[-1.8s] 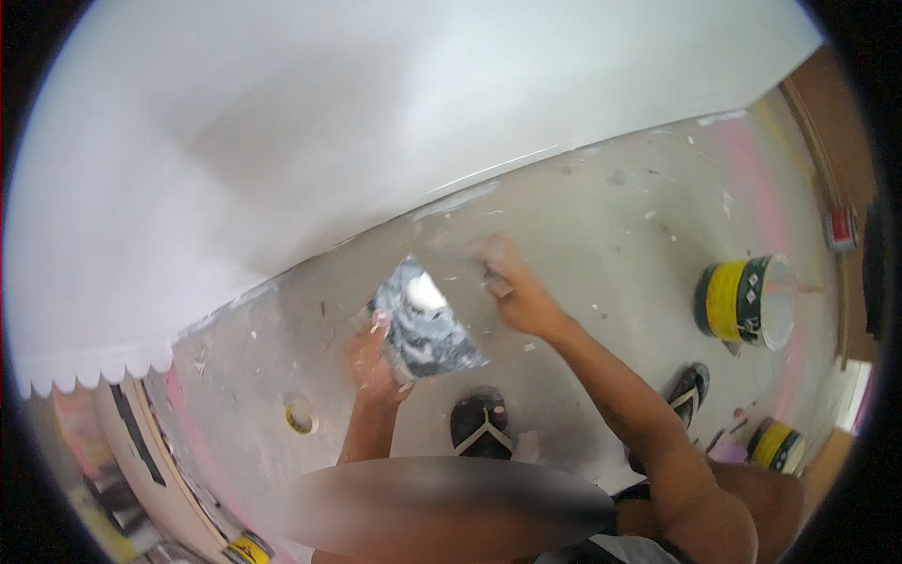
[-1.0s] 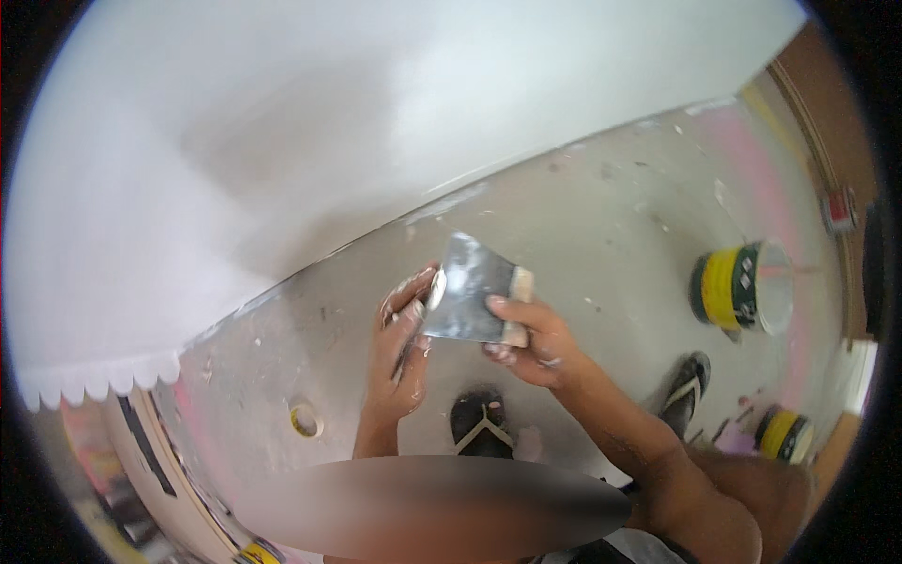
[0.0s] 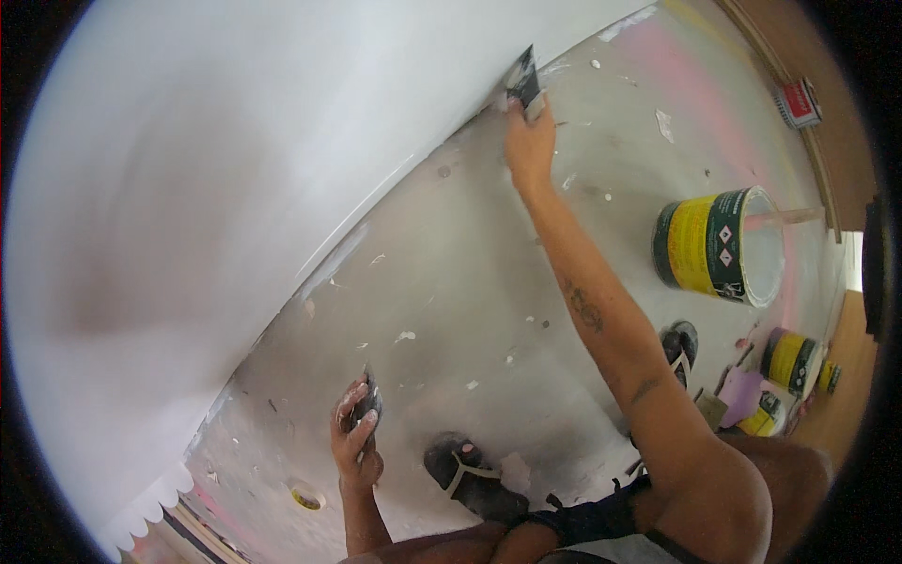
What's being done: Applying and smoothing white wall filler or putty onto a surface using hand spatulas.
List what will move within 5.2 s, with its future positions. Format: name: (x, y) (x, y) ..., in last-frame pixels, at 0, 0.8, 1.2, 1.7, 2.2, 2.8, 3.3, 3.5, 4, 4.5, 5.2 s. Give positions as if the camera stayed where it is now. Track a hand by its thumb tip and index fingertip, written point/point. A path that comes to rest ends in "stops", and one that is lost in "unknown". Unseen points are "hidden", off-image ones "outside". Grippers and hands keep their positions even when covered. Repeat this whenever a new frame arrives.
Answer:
wide putty-smeared metal spatula: (368, 405) (285, 435) (320, 405) (388, 423) (388, 436) (349, 445) (321, 407) (342, 409) (348, 400) (378, 411) (350, 422)
dark metal spatula with pale grip: (524, 82) (301, 293) (345, 363) (546, 104) (444, 119) (290, 298) (353, 411) (353, 375) (418, 343) (561, 68) (379, 203)
left hand: (373, 427)/(377, 411) (293, 466)/(266, 429) (290, 415)/(301, 394) (348, 437)/(357, 402) (346, 440)/(363, 413) (299, 454)/(316, 421) (287, 417)/(297, 396) (308, 419)/(306, 395) (351, 428)/(370, 406) (377, 432)/(394, 415) (354, 442)/(360, 434)
right hand: (514, 100)/(525, 88) (297, 316)/(306, 274) (342, 368)/(322, 346) (534, 142)/(546, 102) (438, 160)/(451, 115) (295, 314)/(287, 280) (355, 408)/(318, 400) (374, 383)/(330, 367) (435, 346)/(417, 327) (548, 88)/(552, 75) (367, 233)/(383, 189)

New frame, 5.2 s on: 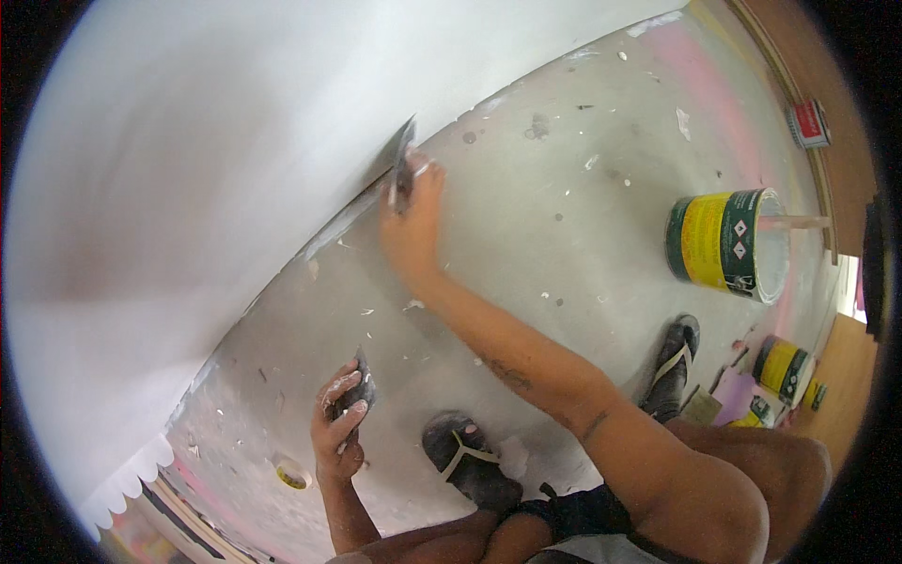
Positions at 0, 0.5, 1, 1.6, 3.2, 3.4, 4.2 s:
wide putty-smeared metal spatula: (355, 392) (279, 404) (361, 376) (373, 405) (375, 407) (360, 428) (317, 438)
dark metal spatula with pale grip: (403, 162) (290, 275) (386, 354) (575, 46) (409, 272) (566, 91) (368, 192)
left hand: (357, 414)/(366, 405) (271, 436)/(254, 395) (361, 383)/(338, 362) (320, 409)/(336, 372) (379, 410)/(334, 382) (316, 444)/(308, 404) (272, 442)/(283, 412)
right hand: (387, 192)/(409, 148) (291, 292)/(292, 255) (392, 369)/(358, 343) (565, 69)/(580, 45) (447, 285)/(422, 256) (558, 118)/(570, 84) (363, 216)/(378, 170)

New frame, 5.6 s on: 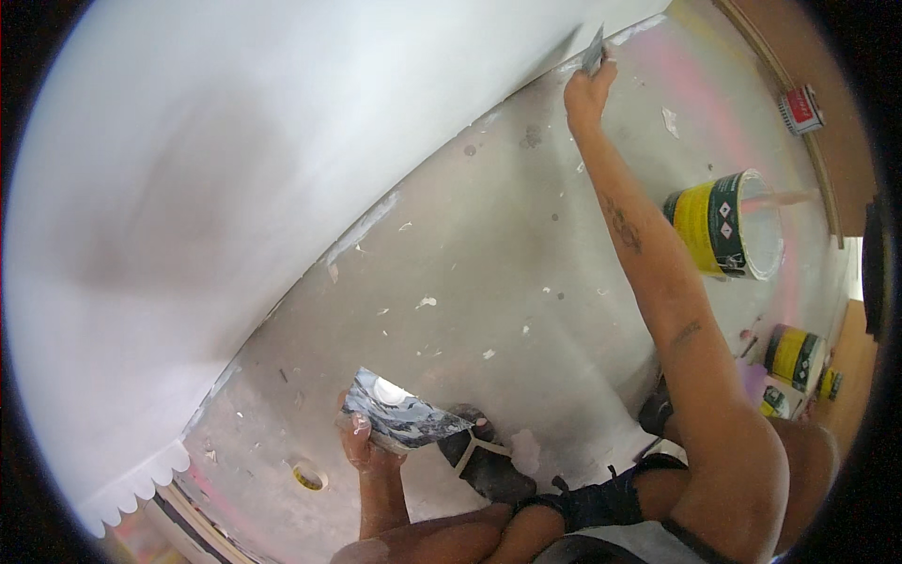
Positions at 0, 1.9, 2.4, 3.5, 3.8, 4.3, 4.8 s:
wide putty-smeared metal spatula: (395, 416) (466, 304) (863, 249) hidden hidden hidden (858, 190)
dark metal spatula with pale grip: (595, 54) (719, 127) hidden hidden hidden hidden hidden
left hand: (353, 420)/(364, 392) (494, 405)/(332, 233) unknown
right hand: (578, 72)/(597, 45) (711, 174)/(707, 115) unknown

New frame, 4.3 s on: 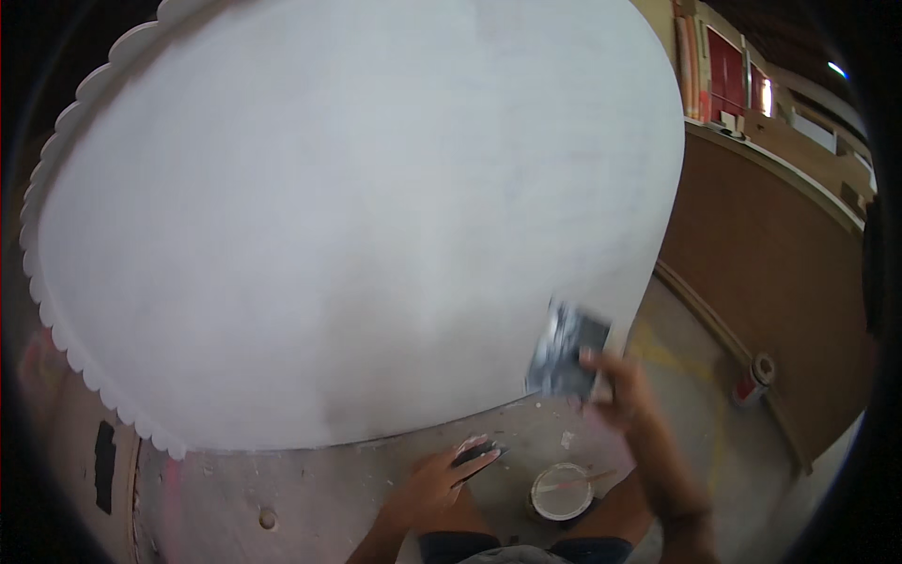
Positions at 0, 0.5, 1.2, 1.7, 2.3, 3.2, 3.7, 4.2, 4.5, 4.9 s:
wide putty-smeared metal spatula: (475, 453) (456, 437) (445, 424) (447, 428) (450, 431) (453, 427) (451, 430) (468, 399) (473, 328) (455, 333)
dark metal spatula with pale grip: (568, 351) hidden hidden outside outside outside outside outside (541, 24) (489, 227)
left hand: (458, 478)/(493, 453) (450, 462)/(472, 434) (437, 449)/(459, 422) (441, 451)/(461, 425) (447, 447)/(464, 421) (447, 445)/(465, 420) (451, 446)/(463, 421) (457, 415)/(461, 389) (433, 331)/(455, 315) (414, 321)/(423, 298)
right hand: (587, 353)/(574, 350) outside outside outside outside outside outside outside (539, 50)/(510, 32) (508, 234)/(472, 212)

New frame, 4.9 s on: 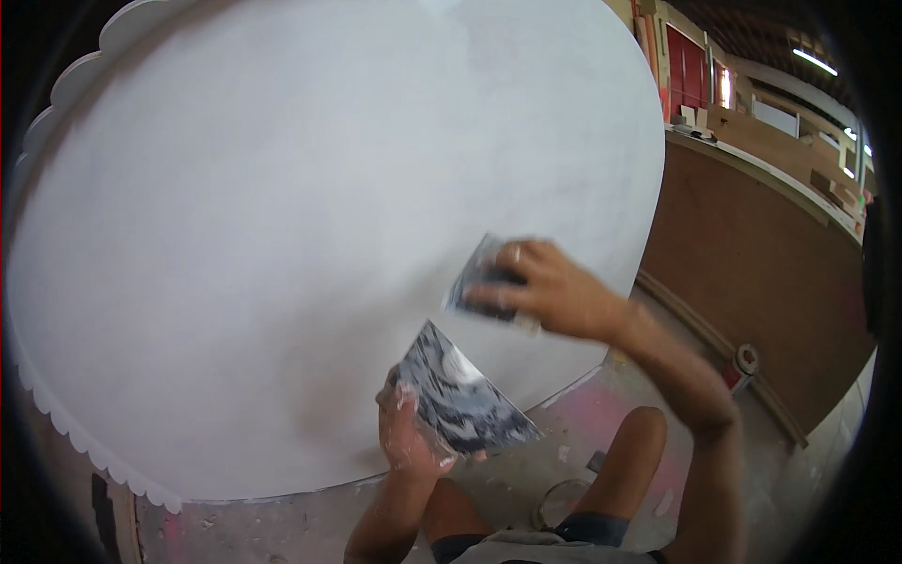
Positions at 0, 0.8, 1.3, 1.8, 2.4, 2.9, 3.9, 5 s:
wide putty-smeared metal spatula: (455, 400) (439, 408) (430, 416) (435, 419) (445, 414) (510, 461) (537, 475) (576, 500)
dark metal spatula with pale grip: (488, 283) outside outside outside (582, 154) (575, 483) (653, 488) (610, 485)
left hand: (409, 395)/(412, 362) (392, 408)/(403, 392) (386, 422)/(396, 407) (388, 428)/(398, 412) (401, 418)/(425, 394) (479, 473)/(480, 435) (505, 472)/(513, 460) (567, 524)/(557, 502)
right hand: (508, 288)/(468, 269) outside outside outside (589, 169)/(537, 119) (564, 492)/(567, 471) (658, 498)/(656, 482) (600, 510)/(596, 505)

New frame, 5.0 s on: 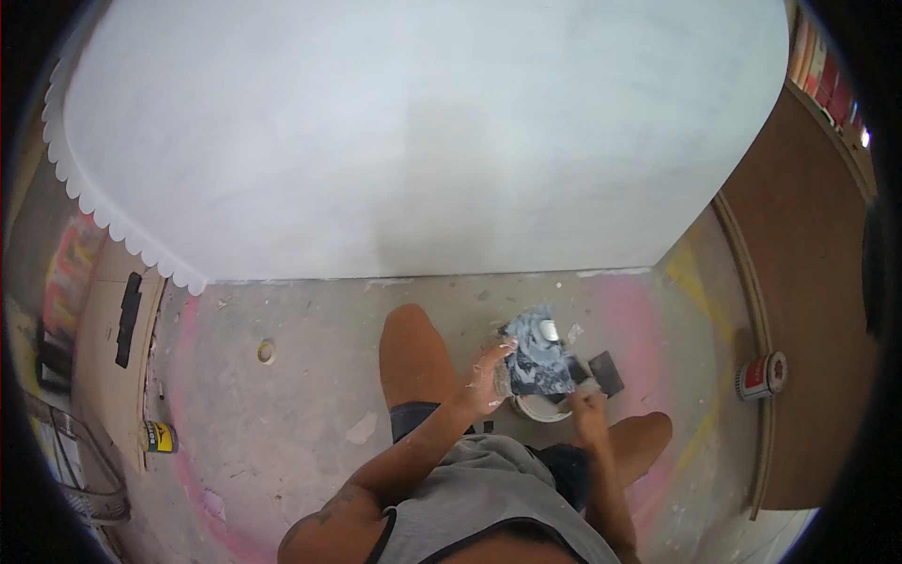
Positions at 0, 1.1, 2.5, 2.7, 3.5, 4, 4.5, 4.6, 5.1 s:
wide putty-smeared metal spatula: (536, 355) (534, 348) (590, 338) (580, 355) (560, 359) (554, 342) (550, 347) (570, 356) (561, 346)
dark metal spatula with pale grip: (579, 375) (592, 390) (599, 348) (603, 360) (579, 374) hidden hidden hidden hidden
left hand: (516, 375)/(519, 347) (521, 344)/(532, 342) (590, 349)/(595, 336) (578, 358)/(578, 342) (541, 355)/(545, 356) (541, 339)/(546, 337) (539, 361)/(536, 345) (558, 380)/(555, 352) (547, 347)/(551, 345)
right hand: (558, 392)/(560, 388) (603, 390)/(598, 391) (600, 369)/(606, 344) (611, 356)/(618, 344) (577, 386)/(575, 371) (636, 297)/(625, 307) (654, 307)/(638, 308) (657, 324)/(642, 327) (661, 319)/(646, 321)

